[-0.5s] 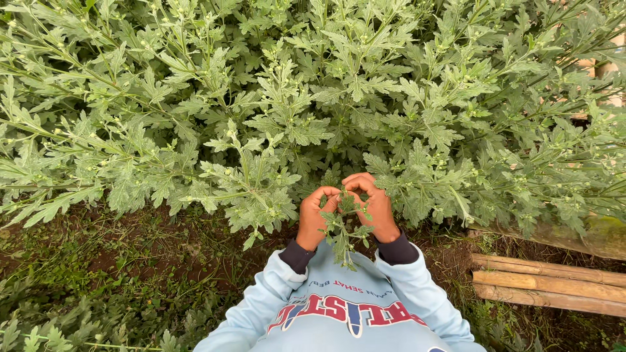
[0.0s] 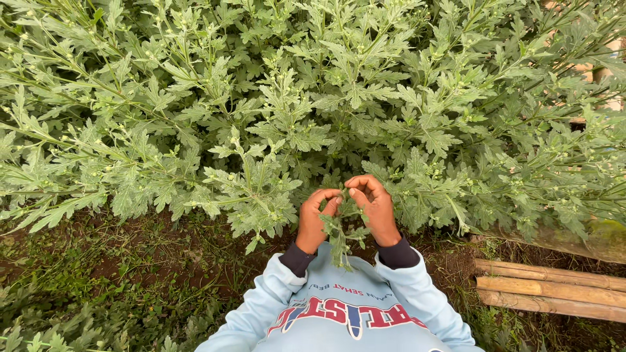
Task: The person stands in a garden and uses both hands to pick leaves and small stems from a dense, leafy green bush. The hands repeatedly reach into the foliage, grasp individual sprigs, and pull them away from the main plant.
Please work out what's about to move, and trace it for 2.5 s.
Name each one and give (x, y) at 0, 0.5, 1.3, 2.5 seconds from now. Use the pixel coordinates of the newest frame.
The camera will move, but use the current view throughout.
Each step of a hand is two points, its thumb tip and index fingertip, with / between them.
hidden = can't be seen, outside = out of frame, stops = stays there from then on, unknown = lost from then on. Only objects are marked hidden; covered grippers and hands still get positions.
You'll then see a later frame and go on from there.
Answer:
right hand: (353, 188)/(350, 187) (347, 190)/(344, 189) (346, 198)/(344, 200) (351, 190)/(345, 192)

